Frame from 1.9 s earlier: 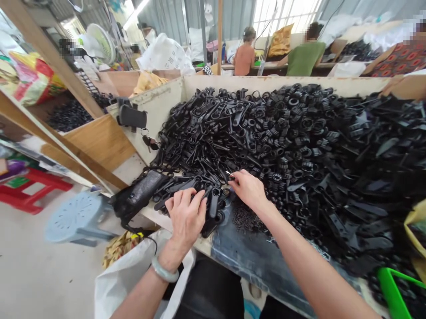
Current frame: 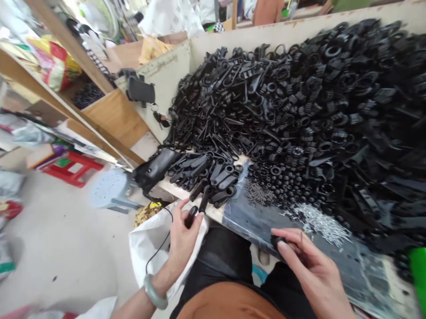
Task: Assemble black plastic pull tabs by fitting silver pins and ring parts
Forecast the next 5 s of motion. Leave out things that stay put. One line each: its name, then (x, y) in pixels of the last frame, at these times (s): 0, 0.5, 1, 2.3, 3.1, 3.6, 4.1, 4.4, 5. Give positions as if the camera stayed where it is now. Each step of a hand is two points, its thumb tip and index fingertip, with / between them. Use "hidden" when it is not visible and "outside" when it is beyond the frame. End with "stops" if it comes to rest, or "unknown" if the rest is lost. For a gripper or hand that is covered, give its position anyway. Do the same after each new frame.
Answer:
black plastic pull tab: (191, 216) (193, 199) (202, 176) (272, 248) (278, 262) (277, 273) (283, 265) (268, 240) (271, 241)
thin metal pick tool: (298, 241) (282, 246) (281, 248) (318, 264) (320, 278) (315, 302) (335, 287) (301, 255) (297, 246)
black plastic ring: (278, 242) (263, 243) (262, 243) (281, 244) hidden hidden hidden hidden hidden
left hand: (200, 214)/(191, 202) (201, 194)/(199, 196) (209, 171)/(207, 171) (274, 243)/(291, 252) (293, 271)/(296, 270) (295, 280)/(290, 288) (286, 262)/(292, 263) (274, 245)/(277, 240) (269, 248)/(270, 219)
right hand: (281, 243)/(274, 235) (264, 244)/(258, 237) (264, 244)/(257, 235) (292, 248)/(285, 242) (295, 269)/(284, 248) (296, 284)/(285, 262) (301, 273)/(302, 242) (281, 246)/(271, 252) (280, 240)/(267, 228)

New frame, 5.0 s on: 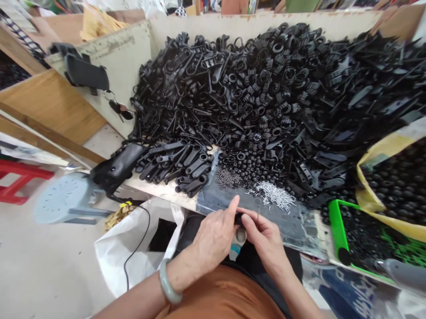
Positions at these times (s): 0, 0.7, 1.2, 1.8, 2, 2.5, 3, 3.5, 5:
black plastic pull tab: (238, 218) (231, 229) (230, 232) (226, 234) (228, 233) (224, 194) (224, 195) (224, 204) (235, 222)
thin metal pick tool: (257, 217) (255, 213) (248, 220) (254, 210) (256, 206) (261, 199) (267, 201) (256, 215) (254, 226)
small silver pin: hidden hidden hidden hidden hidden (253, 193) (250, 197) (238, 209) (242, 222)
left hand: (236, 225)/(237, 199) (244, 229)/(244, 223) (245, 229)/(240, 230) (240, 226)/(238, 234) (243, 226)/(241, 233) (228, 196)/(224, 200) (237, 196)/(234, 202) (241, 207)/(235, 212) (241, 244)/(245, 228)
right hand: (244, 215)/(235, 208) (241, 214)/(233, 209) (239, 221)/(230, 211) (241, 224)/(227, 211) (241, 224)/(227, 211) (256, 194)/(256, 198) (255, 198)/(249, 201) (244, 210)/(239, 210) (247, 226)/(245, 222)

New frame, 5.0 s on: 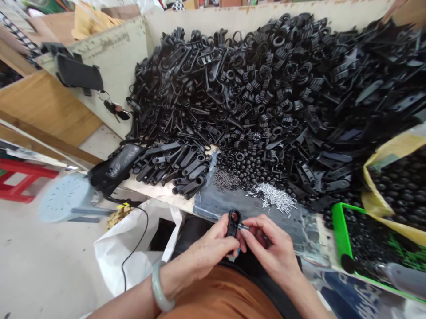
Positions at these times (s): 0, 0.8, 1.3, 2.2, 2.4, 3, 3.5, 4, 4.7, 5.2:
black plastic pull tab: (232, 226) (232, 223) (230, 216) stops
thin metal pick tool: (252, 230) (252, 236) (239, 232) (240, 227) (239, 226) (239, 224) (238, 224) (237, 224) (236, 222) (235, 220)
left hand: (238, 249)/(243, 233) (237, 235)/(239, 232) (234, 219)/(238, 216) (237, 217)/(236, 222) (237, 215)/(235, 222) (234, 214)/(236, 215) (235, 214)/(235, 216) (233, 214)/(231, 205) (231, 213)/(233, 209) (231, 215)/(232, 210)
right hand: (245, 230)/(243, 226) (244, 229)/(237, 229) (245, 228)/(234, 219) (253, 231)/(239, 219) (253, 231)/(238, 219) (252, 229)/(237, 218) (255, 232)/(237, 219) (247, 227)/(233, 218) stops

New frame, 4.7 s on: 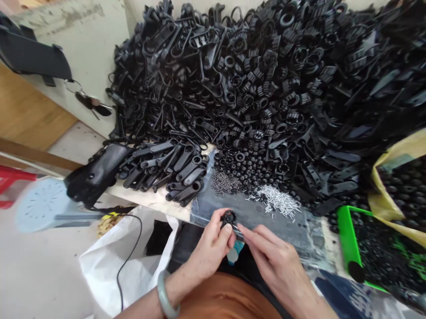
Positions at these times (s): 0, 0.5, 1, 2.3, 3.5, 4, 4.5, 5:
black plastic pull tab: (228, 221) (228, 220) (228, 222) (222, 209) (230, 211) (224, 206) (236, 221) (239, 214)
flat black plastic cover piece: hidden hidden hidden (314, 187) (248, 213) (254, 213) (238, 229) hidden
left hand: (233, 222)/(233, 215) (232, 223)/(233, 216) (232, 224)/(233, 216) (231, 213)/(224, 212) (241, 209)/(235, 201) (231, 200)/(230, 197) (235, 213)/(237, 201) (247, 219)/(249, 212)
right hand: (252, 238)/(236, 227) (253, 239)/(236, 226) (262, 244)/(238, 226) (321, 189)/(315, 196) (241, 223)/(239, 214) (254, 221)/(248, 215) (242, 229)/(243, 220) (242, 230)/(243, 239)

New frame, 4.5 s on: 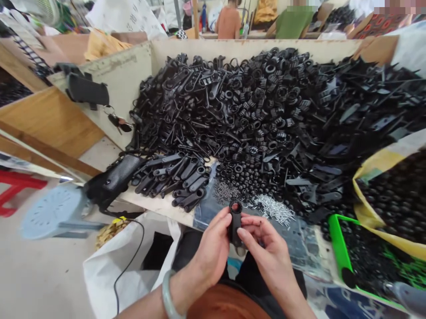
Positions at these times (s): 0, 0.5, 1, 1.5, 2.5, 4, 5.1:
black plastic pull tab: (235, 222) (237, 217) (241, 223) (231, 215) (184, 160) hidden hidden
thin metal pick tool: hidden hidden hidden hidden hidden (275, 256) (267, 240)
black plastic pull tab: hidden hidden hidden hidden hidden (240, 255) (238, 236)
left hand: (233, 214)/(236, 206) (244, 219)/(247, 215) (240, 246)/(235, 206) (223, 224)/(230, 218) (191, 156)/(193, 155) (237, 225)/(241, 246) (249, 244)/(252, 232)
right hand: (240, 228)/(241, 223) (240, 231)/(241, 241) (237, 230)/(234, 228) (231, 216)/(229, 209) (216, 156)/(215, 154) (254, 246)/(242, 244) (254, 231)/(244, 226)

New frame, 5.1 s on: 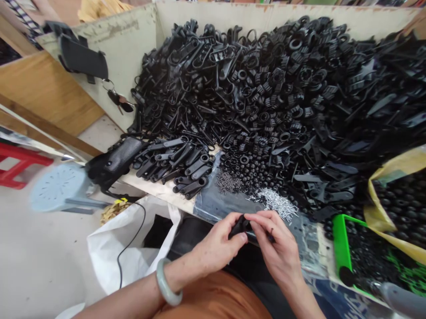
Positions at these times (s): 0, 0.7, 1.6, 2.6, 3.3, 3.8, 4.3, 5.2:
thin metal pick tool: (268, 234) (277, 249) (276, 255) (265, 222) (252, 217) (251, 219) (268, 210) (244, 201)
black plastic pull tab: (238, 227) (242, 229) (245, 235) (239, 221) (229, 223) (227, 225) (223, 193) (219, 196)
left hand: (248, 235)/(253, 224) (256, 235)/(256, 229) (256, 238)/(259, 235) (233, 227)/(238, 205) (242, 230)/(236, 226) (242, 234)/(234, 232) (223, 196)/(220, 199) (226, 197)/(220, 206)
right hand: (255, 223)/(245, 217) (259, 231)/(253, 223) (261, 236)/(256, 231) (246, 220)/(242, 215) (235, 218)/(230, 208) (235, 222)/(228, 211) (259, 205)/(255, 208) (235, 197)/(233, 201)

